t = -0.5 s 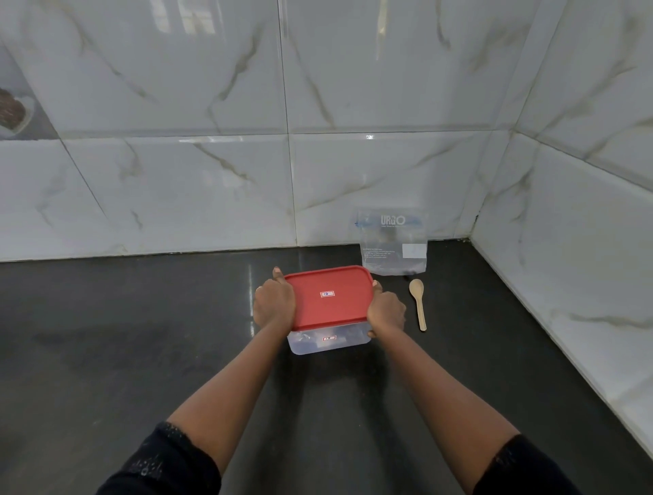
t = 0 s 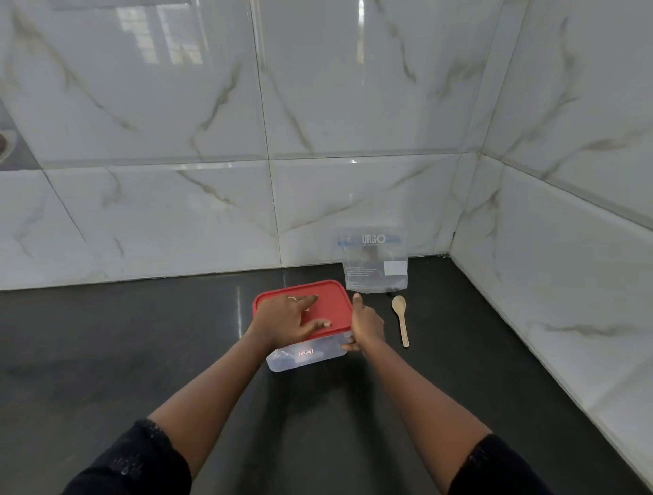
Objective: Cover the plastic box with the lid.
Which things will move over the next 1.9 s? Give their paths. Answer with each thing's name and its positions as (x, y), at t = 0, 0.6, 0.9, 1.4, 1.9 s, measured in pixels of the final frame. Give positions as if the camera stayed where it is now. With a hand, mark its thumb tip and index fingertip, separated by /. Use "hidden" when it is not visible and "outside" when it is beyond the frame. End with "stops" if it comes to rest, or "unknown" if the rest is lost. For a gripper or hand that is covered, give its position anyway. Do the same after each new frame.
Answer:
red plastic lid: (304, 309) (283, 288) (276, 274) (278, 266) (278, 266)
clear plastic box: (307, 349) (292, 317) (286, 302) (287, 293) (287, 293)
small wooden spoon: (402, 319) (402, 317) (379, 293) (333, 286) (328, 288)
left hand: (330, 320)/(318, 290) (296, 308)/(296, 281) (288, 293)/(287, 267) (288, 284)/(289, 261) (287, 284)/(290, 260)
right hand: (356, 293)/(351, 315) (408, 327)/(409, 325) (378, 309)/(379, 310) (339, 291)/(338, 294) (337, 293)/(338, 296)

